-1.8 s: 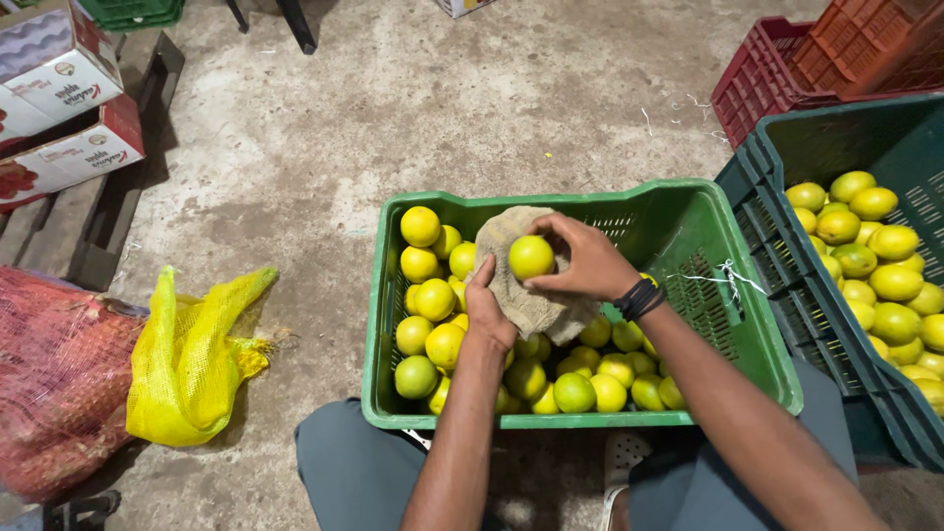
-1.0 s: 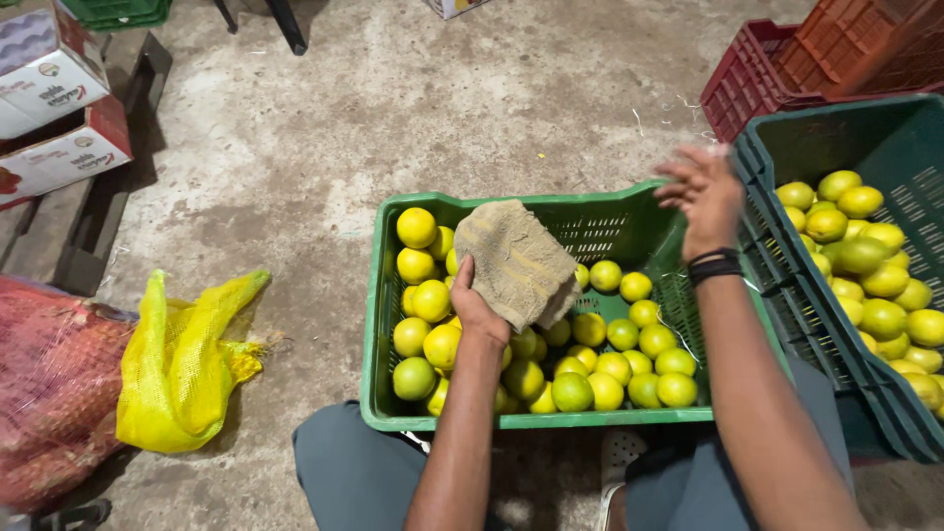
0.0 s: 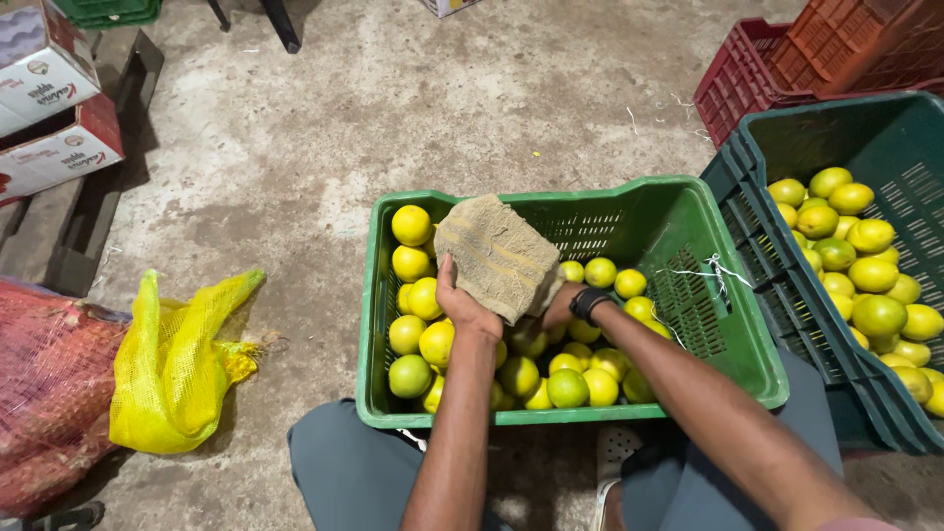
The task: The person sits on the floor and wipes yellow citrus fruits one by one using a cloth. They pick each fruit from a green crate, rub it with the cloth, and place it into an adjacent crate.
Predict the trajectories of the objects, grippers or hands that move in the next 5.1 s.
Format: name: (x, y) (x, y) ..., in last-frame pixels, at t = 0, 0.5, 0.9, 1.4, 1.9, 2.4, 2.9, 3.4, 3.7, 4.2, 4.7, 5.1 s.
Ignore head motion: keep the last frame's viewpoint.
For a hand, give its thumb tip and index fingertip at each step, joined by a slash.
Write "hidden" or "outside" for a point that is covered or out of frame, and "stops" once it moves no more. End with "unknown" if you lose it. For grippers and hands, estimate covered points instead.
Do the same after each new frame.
beige wiping cloth: (497, 258) (513, 272) (518, 284) (511, 281) (508, 274) (509, 270) (517, 282) (514, 284) (520, 286) (519, 275) (514, 263) (518, 263)
yellow-green citrus fruit: hidden (577, 223) (519, 266) (511, 257) (517, 253) (532, 256) (521, 259) (517, 259) (522, 258) (520, 273) (511, 276) (521, 276)
left hand: (445, 257)/(465, 234) (471, 256)/(504, 245) (477, 253)/(511, 240) (472, 254)/(502, 239) (474, 249)/(505, 231) (476, 253)/(502, 237) (475, 251)/(501, 235) (475, 252)/(503, 234) (479, 251)/(508, 234) (485, 256)/(517, 249) stops
right hand: (541, 335)/(539, 314) (599, 238)/(586, 204) (522, 294)/(504, 245) (515, 280)/(517, 237) (518, 272)/(528, 237) (522, 274)/(533, 233) (521, 279)/(512, 234) (520, 286)/(506, 237) (521, 269)/(518, 234) (521, 301)/(507, 251) (519, 307)/(501, 253) (531, 303)/(512, 253)

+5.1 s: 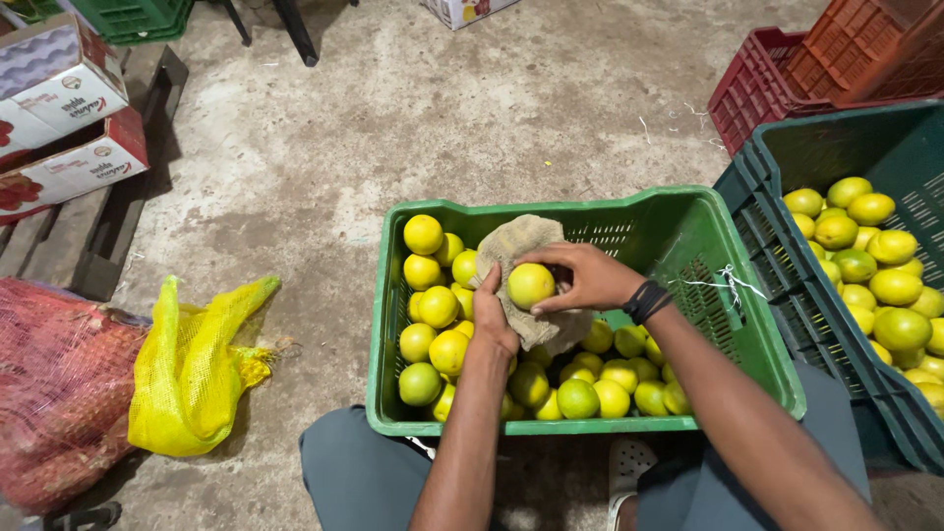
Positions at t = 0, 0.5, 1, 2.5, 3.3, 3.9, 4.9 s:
beige wiping cloth: (528, 273) (529, 285) (530, 295) stops
yellow-green citrus fruit: (531, 286) (526, 278) (531, 263) (531, 270) (537, 265) (543, 251) (530, 263)
right hand: (540, 313)/(522, 263) (531, 310)/(514, 256) (531, 287)/(525, 233) (529, 297)/(520, 248) (535, 286)/(538, 246) (533, 278)/(552, 225) (524, 295)/(519, 240)

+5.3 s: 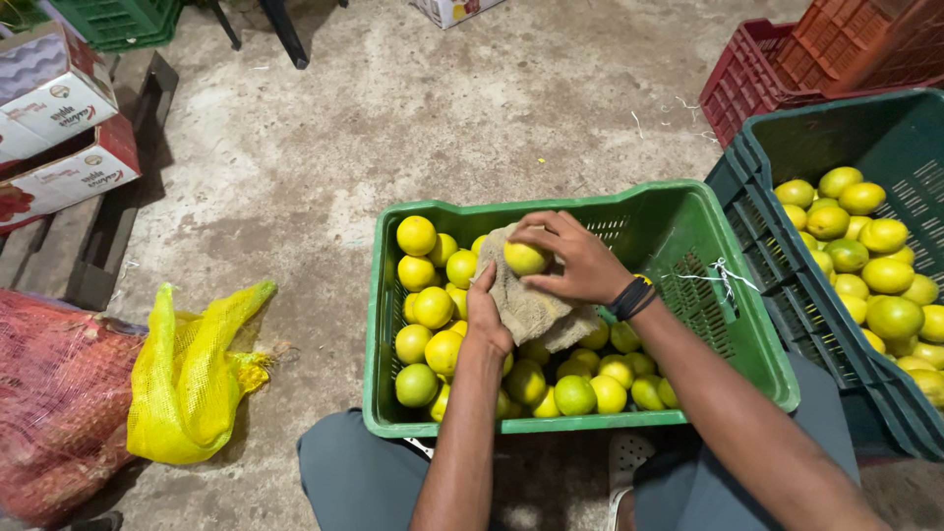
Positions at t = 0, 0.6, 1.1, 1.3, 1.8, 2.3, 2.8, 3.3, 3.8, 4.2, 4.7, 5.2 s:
beige wiping cloth: (531, 295) (524, 286) (528, 298) (532, 302) (528, 291) (526, 296) (528, 297) (517, 269) (483, 258) (483, 258) (490, 258) (496, 262)
yellow-green citrus fruit: (527, 254) (519, 282) (516, 271) (520, 276) (526, 251) (517, 276) (520, 276) (891, 195) (820, 219) stops
small yellow citrus fruit: hidden hidden hidden hidden hidden hidden hidden hidden hidden hidden (540, 227) (510, 245)
left hand: (491, 263)/(521, 251) (489, 261)/(520, 250) (485, 266)/(517, 254) (488, 266)/(519, 254) (484, 265)/(513, 250) (482, 267)/(510, 250) (485, 265)/(509, 249) (466, 263)/(496, 244) (426, 273)/(445, 242) (429, 271)/(448, 241) (453, 259)/(476, 237) (465, 259)/(484, 240)
right hand: (525, 287)/(512, 238) (524, 312)/(508, 256) (519, 302)/(504, 252) (519, 299)/(501, 243) (516, 275)/(538, 231) (526, 286)/(519, 230) (530, 302)/(510, 251) (826, 159)/(776, 119) (534, 292)/(523, 255) (530, 295)/(537, 253) (532, 253)/(549, 197) (512, 270)/(520, 223)

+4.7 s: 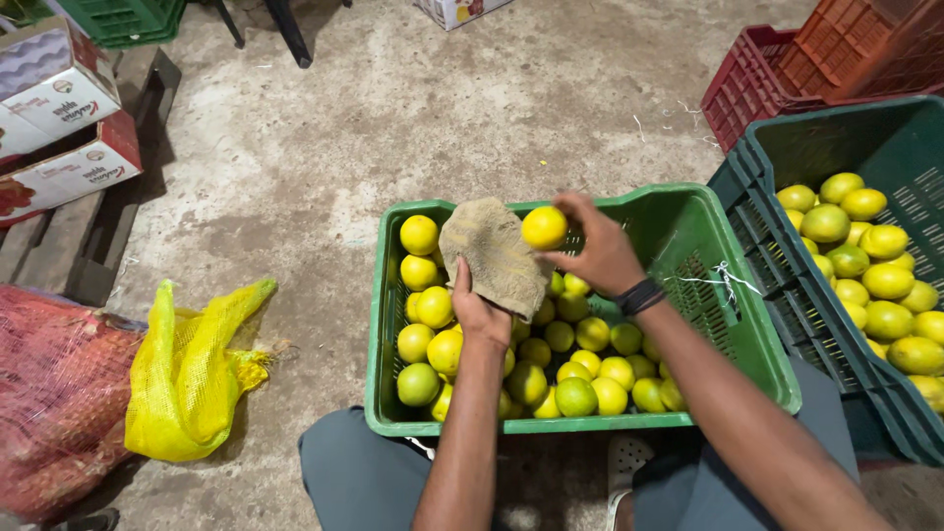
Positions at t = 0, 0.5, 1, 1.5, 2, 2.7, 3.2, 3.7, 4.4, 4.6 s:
beige wiping cloth: (494, 258) (499, 262) (519, 283) (512, 268) (523, 280) (526, 282) (532, 288) (537, 295) stops
small yellow citrus fruit: (544, 227) (515, 245) (523, 260) (523, 284) (522, 274) (530, 260) (531, 277) (528, 272) (531, 268) (530, 279)
left hand: (457, 258)/(480, 237) (468, 258)/(488, 240) (482, 260)/(509, 243) (479, 260)/(509, 244) (494, 262)/(523, 252) (497, 260)/(522, 246) (503, 264)/(533, 256) stops
right hand: (537, 253)/(554, 198) (516, 270)/(525, 223) (533, 273)/(525, 236) (536, 301)/(518, 264) (527, 299)/(512, 254) (537, 274)/(524, 234) (532, 305)/(523, 263) (535, 299)/(522, 251) (531, 294)/(520, 250) (533, 304)/(523, 257)

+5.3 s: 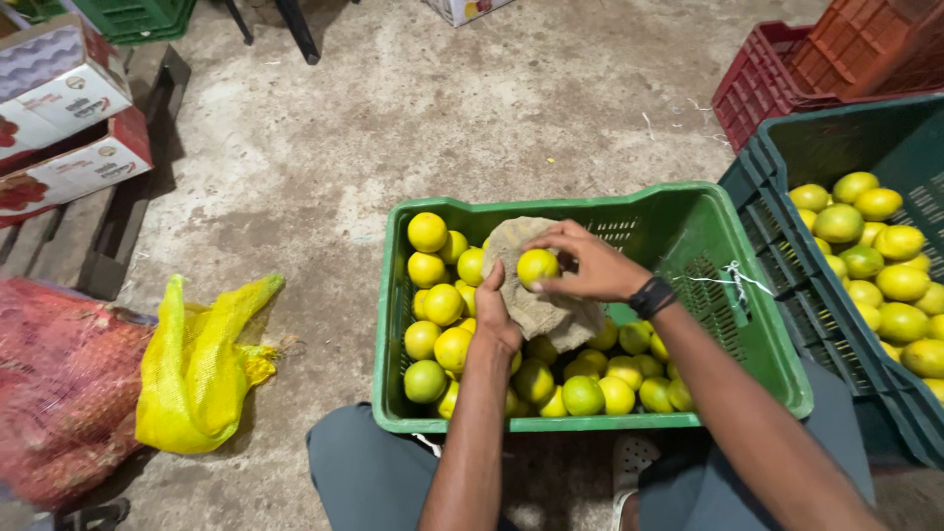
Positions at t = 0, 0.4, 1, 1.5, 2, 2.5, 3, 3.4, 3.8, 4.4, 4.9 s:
beige wiping cloth: (540, 295) (538, 295) (534, 291) (536, 284) (535, 287) (538, 286) (536, 293) (537, 294) (536, 290) (535, 272) (537, 273)
small yellow citrus fruit: (537, 268) (534, 267) (525, 280) (535, 258) (531, 247) (540, 253) (530, 271) (530, 272) (530, 272) (524, 294) (527, 287)
right hand: (538, 293)/(525, 251) (533, 284)/(537, 248) (534, 308)/(516, 256) (535, 288)/(533, 237) (533, 278)/(519, 248) (535, 278)/(531, 230) (540, 291)/(518, 253) (537, 295)/(521, 253) (530, 294)/(517, 245) (530, 318)/(510, 278) (525, 304)/(513, 266)

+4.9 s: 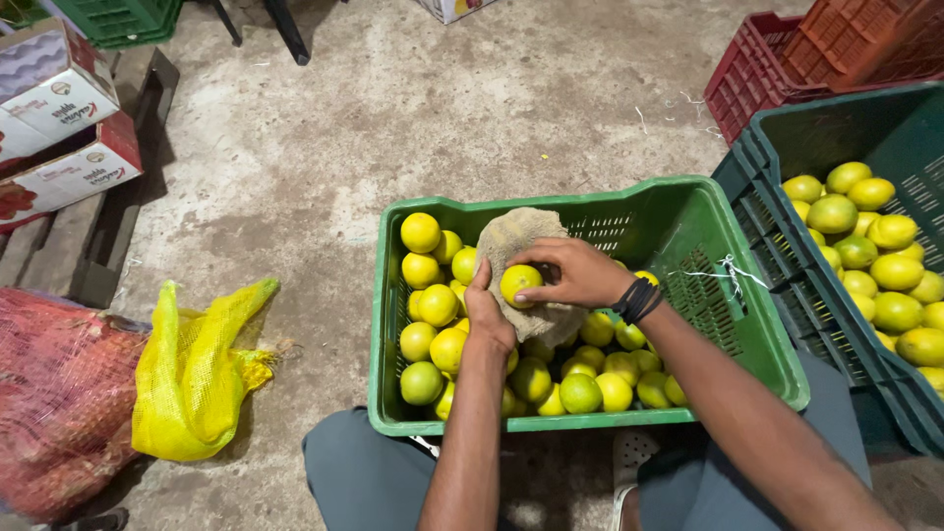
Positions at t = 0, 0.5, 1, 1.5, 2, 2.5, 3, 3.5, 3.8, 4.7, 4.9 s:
beige wiping cloth: (531, 270) (529, 269) (536, 271) (532, 271) (503, 253) (499, 254) (508, 254) stops
small yellow citrus fruit: (521, 285) (522, 285) (635, 177) hidden hidden hidden hidden hidden hidden hidden hidden
yellow citrus fruit: hidden hidden hidden hidden hidden hidden (561, 208) (514, 243) (510, 264) (525, 239) (516, 250)
left hand: (484, 258)/(516, 245) (486, 259)/(517, 244) (487, 258)/(514, 242) (481, 259)/(509, 243) (451, 260)/(473, 235) (449, 260)/(473, 235) (463, 257)/(487, 235) (468, 259)/(492, 236) (470, 256)/(498, 236) stops
right hand: (519, 302)/(506, 264) (526, 311)/(508, 270) (625, 203)/(641, 164) (829, 157)/(753, 130) (531, 327)/(532, 323) (521, 315)/(513, 286) (552, 238)/(571, 186) (520, 259)/(525, 215) (522, 265)/(519, 238) (526, 260)/(531, 220) (528, 252)/(524, 223)

